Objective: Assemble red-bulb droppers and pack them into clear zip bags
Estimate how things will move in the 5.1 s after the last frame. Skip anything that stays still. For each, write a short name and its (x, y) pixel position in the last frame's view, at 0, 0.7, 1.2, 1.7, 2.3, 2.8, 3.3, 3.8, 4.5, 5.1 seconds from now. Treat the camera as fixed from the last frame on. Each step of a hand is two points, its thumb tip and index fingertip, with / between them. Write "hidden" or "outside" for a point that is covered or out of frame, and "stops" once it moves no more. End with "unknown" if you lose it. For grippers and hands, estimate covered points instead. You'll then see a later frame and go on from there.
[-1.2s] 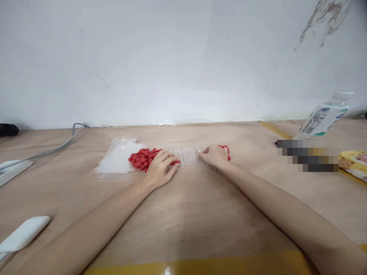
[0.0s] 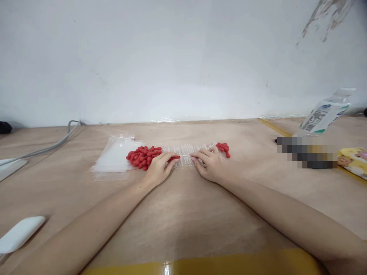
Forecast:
red rubber bulb: (175, 157) (176, 157) (176, 160) (177, 163) (177, 163) (177, 161) (179, 163) (205, 131) (207, 142) (207, 142)
clear dropper tube: (189, 157) (188, 159) (187, 162) (187, 162) (188, 163) (188, 161) (190, 163) (213, 141) (211, 154) (211, 154)
left hand: (177, 159)/(179, 157) (179, 159)/(179, 157) (178, 161)/(180, 160) (179, 163)/(181, 164) (181, 166)/(182, 163) (181, 163)/(182, 161) (182, 165)/(184, 163) (175, 161)/(177, 158) (178, 166)/(181, 162) (176, 151)/(173, 153)
right hand: (194, 158)/(191, 157) (191, 162)/(187, 160) (191, 163)/(186, 163) (192, 162)/(186, 162) (191, 162)/(189, 164) (194, 161)/(193, 163) (192, 161)/(194, 167) (213, 142)/(216, 149) (220, 140)/(224, 142) (219, 145)/(222, 146)

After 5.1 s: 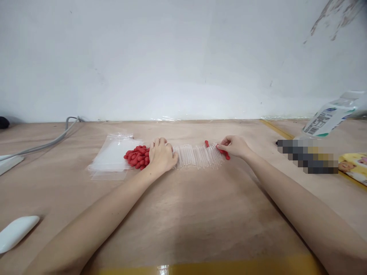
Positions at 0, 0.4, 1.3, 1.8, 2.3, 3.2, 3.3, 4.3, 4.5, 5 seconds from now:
red rubber bulb: (220, 147) (220, 146) (192, 159) (192, 162) (193, 165) (193, 165) (192, 165) (191, 164) (191, 163) (196, 164)
left hand: (175, 151)/(172, 153) (177, 151)/(172, 154) (174, 163)/(179, 161) (174, 166)/(181, 161) (174, 167)/(184, 165) (178, 169)/(182, 165) (179, 169)/(182, 165) (178, 167)/(182, 164) (177, 166)/(181, 163) (180, 169)/(183, 166)
right hand: (219, 146)/(222, 148) (222, 145)/(223, 148) (192, 162)/(187, 161) (190, 165)/(188, 163) (191, 168)/(188, 168) (192, 166)/(189, 167) (190, 167)/(189, 167) (189, 165)/(186, 167) (191, 167)/(185, 162) (187, 167)/(189, 168)

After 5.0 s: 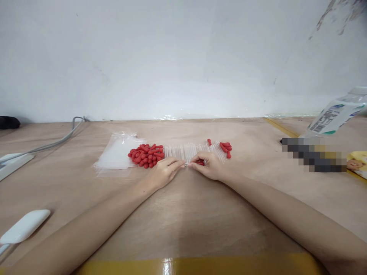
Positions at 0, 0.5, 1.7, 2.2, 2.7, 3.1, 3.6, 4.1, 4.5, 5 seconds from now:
red rubber bulb: (198, 162) (196, 161) (238, 133) (230, 141) hidden hidden hidden (235, 142) stops
clear dropper tube: (186, 164) (184, 162) (239, 145) (234, 150) hidden hidden hidden (239, 152) stops
red rubber bulb: hidden hidden hidden hidden hidden hidden (223, 144) (191, 153) (183, 158) (176, 153)
red rubber bulb: hidden hidden hidden hidden hidden hidden (225, 149) (192, 161) (187, 170) (187, 170)
left hand: (182, 167)/(185, 163) (179, 165)/(183, 161) (180, 163)/(182, 155) (179, 163)/(181, 158) (182, 161)/(183, 160) (182, 161)/(183, 160) (182, 162)/(182, 162) (184, 161)/(186, 152) (185, 161)/(185, 157) (177, 156)/(178, 154)
right hand: (190, 165)/(191, 166) (194, 165)/(191, 162) (235, 129)/(235, 126) (231, 137)/(232, 137) (221, 143)/(225, 145) (220, 144)/(222, 140) (222, 143)/(225, 145) (193, 151)/(194, 154) (186, 159)/(184, 164) (207, 147)/(211, 149)

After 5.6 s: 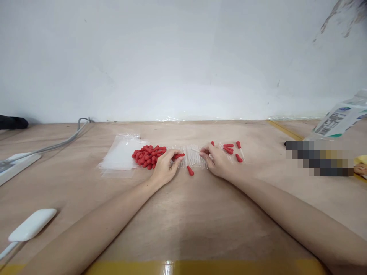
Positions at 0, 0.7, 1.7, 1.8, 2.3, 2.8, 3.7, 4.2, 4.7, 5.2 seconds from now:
red rubber bulb: (180, 155) (182, 157) (184, 162) (184, 162) (184, 164) (187, 164) (236, 144) stops
clear dropper tube: (198, 153) (193, 159) (196, 161) (195, 161) (195, 165) (198, 163) (240, 152) hidden hidden hidden
red rubber bulb: (190, 171) (190, 171) (190, 171) (190, 171) (190, 171) (190, 171) (193, 173) (189, 167) (187, 164) (183, 157)
clear dropper tube: hidden hidden hidden hidden hidden hidden hidden (221, 154) (219, 153) (196, 156)
left hand: (182, 157)/(182, 156) (184, 159)/(185, 158) (187, 164)/(188, 161) (187, 164)/(188, 162) (189, 167)/(190, 165) (189, 167)/(189, 158) (193, 175)/(195, 175) (189, 169)/(194, 163) (188, 167)/(188, 164) (183, 161)/(179, 158)
right hand: (202, 152)/(201, 153) (196, 161)/(193, 161) (199, 162)/(197, 161) (200, 162)/(199, 163) (198, 164)/(197, 168) (200, 160)/(202, 164) (235, 152)/(244, 151) (220, 154)/(226, 155) (219, 151)/(224, 156) (200, 158)/(196, 158)

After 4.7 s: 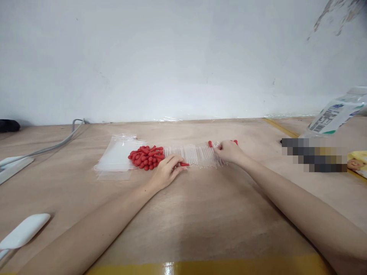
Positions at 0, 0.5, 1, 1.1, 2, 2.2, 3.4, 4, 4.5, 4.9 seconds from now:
red rubber bulb: (184, 164) (180, 158) (179, 158) (179, 159) (178, 162) (178, 162) (181, 167) (236, 142) stops
clear dropper tube: (216, 152) (193, 156) (190, 160) (190, 161) (191, 162) (191, 162) (193, 167) (242, 152) stops
left hand: (185, 167)/(185, 164) (180, 161)/(176, 159) (182, 161)/(183, 159) (181, 160)/(183, 159) (181, 164)/(182, 160) (182, 164)/(182, 161) (186, 170)/(187, 164) (182, 165)/(185, 159) (182, 166)/(185, 163) (183, 167)/(182, 163)
right hand: (216, 150)/(221, 156) (197, 157)/(193, 158) (193, 164)/(191, 164) (193, 164)/(189, 165) (195, 162)/(192, 161) (196, 163)/(193, 164) (193, 165)/(196, 168) (239, 149)/(245, 152) (234, 145)/(240, 147) (234, 157)/(243, 153)

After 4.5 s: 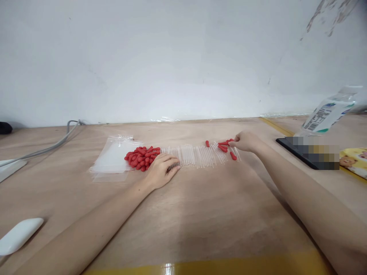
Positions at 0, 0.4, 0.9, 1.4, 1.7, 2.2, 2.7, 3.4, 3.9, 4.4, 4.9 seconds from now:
red rubber bulb: (233, 156) (234, 157) (222, 145) (195, 162) (196, 161) (195, 162) (195, 161) (196, 164) (195, 165) (197, 161) (195, 165)
clear dropper tube: hidden hidden hidden hidden (173, 156) (180, 161) (183, 162) (185, 165) (185, 166) (185, 162) (184, 166)
left hand: (179, 166)/(182, 163) (180, 167)/(180, 163) (178, 162)/(175, 156) (171, 152)/(165, 151) (172, 151)/(165, 153) (177, 163)/(181, 160) (177, 164)/(182, 160) (175, 167)/(186, 165) (177, 168)/(185, 166) (177, 166)/(182, 163) (180, 169)/(185, 165)
right hand: (231, 145)/(237, 147) (231, 156)/(239, 153) (223, 147)/(229, 150) (193, 163)/(192, 158) (194, 162)/(193, 161) (193, 163)/(191, 162) (193, 163)/(190, 162) (195, 166)/(190, 166) (193, 168)/(190, 168) (196, 162)/(191, 163) (192, 167)/(189, 167)

